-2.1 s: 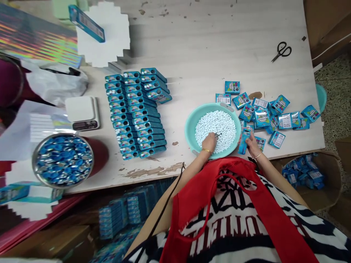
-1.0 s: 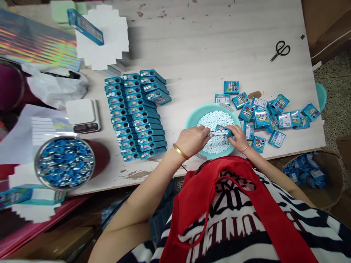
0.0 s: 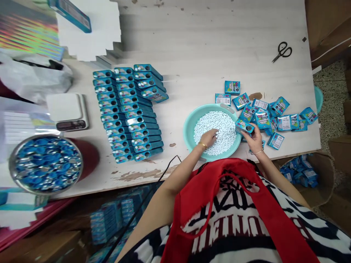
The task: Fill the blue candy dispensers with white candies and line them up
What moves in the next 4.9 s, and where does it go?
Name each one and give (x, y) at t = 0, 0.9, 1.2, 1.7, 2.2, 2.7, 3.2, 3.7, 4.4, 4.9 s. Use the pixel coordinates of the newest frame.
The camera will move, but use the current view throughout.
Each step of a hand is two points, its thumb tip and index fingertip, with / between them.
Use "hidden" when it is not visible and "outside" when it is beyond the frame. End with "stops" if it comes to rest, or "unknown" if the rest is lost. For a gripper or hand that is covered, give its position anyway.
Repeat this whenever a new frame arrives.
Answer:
narrow metal scoop: (216, 132) (221, 138) (203, 130) (217, 135) (216, 136) (219, 136) (217, 135) (216, 137) (224, 130) (167, 92)
blue candy dispenser: (245, 126) (224, 133) (231, 129) (241, 126) (231, 130) (224, 133) (242, 127) (230, 130) (219, 137) (169, 101)
left hand: (215, 137)/(219, 132) (212, 141)/(213, 141) (197, 134)/(197, 133) (217, 137)/(218, 134) (207, 141)/(208, 136) (207, 140)/(208, 140) (216, 138)/(217, 135) (207, 142)/(208, 138) (217, 145)/(217, 129) (167, 104)/(163, 97)
right hand: (242, 132)/(247, 124) (231, 138)/(224, 130) (235, 135)/(233, 127) (241, 131)/(243, 123) (237, 136)/(233, 127) (231, 138)/(225, 130) (241, 132)/(244, 124) (236, 136)/(232, 128) (222, 141)/(220, 133) (237, 89)/(243, 92)

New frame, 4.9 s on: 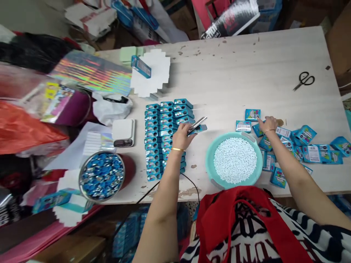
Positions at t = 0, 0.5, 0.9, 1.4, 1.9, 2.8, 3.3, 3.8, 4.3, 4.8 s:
narrow metal scoop: (198, 123) (185, 122) (227, 156) (238, 157) (242, 168) (229, 161) (242, 163) (243, 170) (226, 154) (241, 159)
blue candy dispenser: (197, 129) (187, 126) stops
blue candy dispenser: (252, 115) (254, 111) (270, 150) (271, 174) (254, 165) (266, 162) (269, 163) (249, 165) (252, 164) (263, 162)
left hand: (196, 133)/(194, 127) (184, 127)/(178, 120) (222, 161)/(222, 160) (237, 158)/(238, 155) (234, 173)/(235, 168) (227, 165)/(227, 163) (235, 167)/(236, 162) (236, 174)/(235, 169) (221, 160)/(220, 156) (237, 163)/(236, 159)
right hand: (258, 118)/(264, 119) (254, 110)/(258, 111) (273, 152)/(274, 141) (273, 177)/(274, 167) (256, 170)/(254, 162) (266, 169)/(269, 160) (268, 168)/(272, 160) (253, 170)/(250, 162) (254, 170)/(255, 161) (263, 168)/(267, 160)

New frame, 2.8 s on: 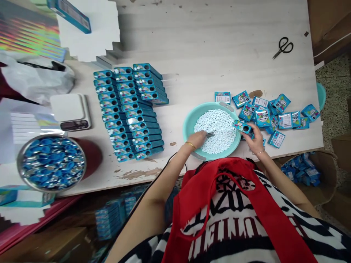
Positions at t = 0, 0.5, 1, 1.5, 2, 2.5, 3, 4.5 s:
narrow metal scoop: (209, 135) (221, 134) (219, 134) (203, 125) (221, 131) (215, 133) (207, 126) (219, 136)
blue candy dispenser: (242, 127) (245, 127) (226, 132) (230, 131) (239, 127) (225, 130) (231, 128) (224, 134)
left hand: (207, 139)/(208, 137) (214, 138)/(215, 134) (211, 138)/(210, 135) (198, 131)/(197, 127) (217, 135)/(216, 132) (206, 138)/(207, 134) (199, 131)/(200, 128) (208, 140)/(208, 140)
right hand: (242, 133)/(246, 125) (244, 133)/(247, 125) (230, 137)/(227, 129) (232, 136)/(231, 128) (239, 133)/(243, 125) (229, 135)/(226, 127) (233, 134)/(232, 126) (226, 139)/(225, 131)

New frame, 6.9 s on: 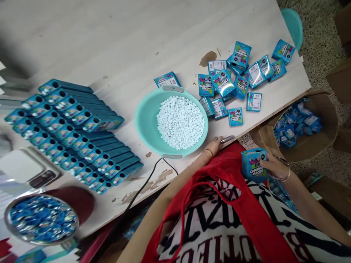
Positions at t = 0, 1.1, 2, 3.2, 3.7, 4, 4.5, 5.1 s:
narrow metal scoop: (227, 140) (177, 148) (173, 122) (180, 117) (163, 126) (164, 125) (157, 113) (179, 124)
blue candy dispenser: (254, 164) (205, 125) (186, 107) (177, 104) (174, 107) (171, 119) (176, 109) (177, 100)
left hand: (222, 145)/(222, 143) (174, 154)/(173, 152) (167, 129)/(165, 121) (179, 123)/(183, 118) (154, 135)/(156, 128) (151, 135)/(157, 128) (149, 122)/(154, 119) (174, 132)/(176, 127)
right hand: (259, 162)/(251, 153) (206, 126)/(209, 112) (194, 115)/(194, 103) (188, 112)/(187, 100) (187, 113)/(180, 103) (187, 121)/(173, 115) (190, 115)/(183, 106) (186, 108)/(186, 96)

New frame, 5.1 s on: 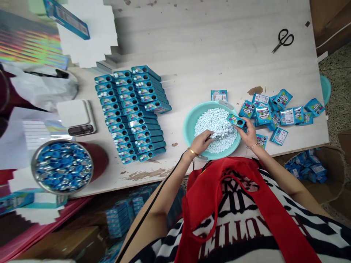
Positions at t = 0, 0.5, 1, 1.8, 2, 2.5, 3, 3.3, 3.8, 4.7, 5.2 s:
narrow metal scoop: (219, 134) (220, 134) (206, 119) (216, 133) (218, 132) (216, 132) (190, 107) (159, 109) (185, 116) (221, 135) (215, 134)
blue candy dispenser: (237, 121) (224, 131) (229, 127) (228, 126) (224, 129) (223, 134) (195, 111) (162, 114) (157, 112) stops
blue candy dispenser: (219, 96) (219, 96) (219, 96) (219, 96) (219, 96) (219, 96) (219, 96) (217, 96) (232, 82) (244, 124) (221, 131)
left hand: (214, 139)/(215, 135) (211, 137)/(212, 138) (200, 124)/(202, 122) (208, 140)/(210, 135) (208, 139)/(210, 137) (208, 140)/(209, 133) (187, 119)/(185, 112) (158, 116)/(155, 110) (180, 122)/(181, 118) (214, 140)/(217, 136) (204, 139)/(208, 134)
right hand: (236, 127)/(239, 118) (230, 135)/(224, 127) (232, 132)/(230, 124) (232, 131)/(228, 123) (230, 135)/(224, 126) (229, 138)/(224, 130) (230, 99)/(235, 90) (221, 104)/(215, 90) (228, 92)/(237, 69) (243, 130)/(247, 121) (228, 134)/(222, 127)

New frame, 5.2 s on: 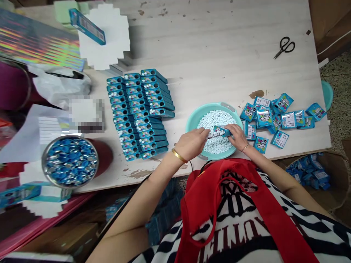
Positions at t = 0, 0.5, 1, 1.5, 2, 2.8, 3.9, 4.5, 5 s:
narrow metal scoop: (216, 134) (207, 124) (223, 139) (218, 131) (210, 121) (222, 138) (216, 130) (220, 137) (220, 133)
blue candy dispenser: (222, 131) (228, 126) (236, 119) (225, 128) (229, 126) (234, 119) (229, 122) (230, 122) (222, 132)
left hand: (205, 139)/(209, 134) (200, 129)/(203, 127) (221, 144)/(224, 139) (209, 137)/(212, 134) (204, 128)/(206, 123) (216, 142)/(218, 137) (211, 135)/(215, 134) (213, 144)/(215, 139) (208, 140)/(212, 138)
right hand: (229, 135)/(222, 128) (232, 131)/(230, 124) (235, 125)/(240, 117) (232, 133)/(226, 125) (232, 131)/(231, 124) (234, 125)/(237, 117) (230, 127)/(231, 120) (232, 128)/(232, 121) (227, 137)/(222, 130)

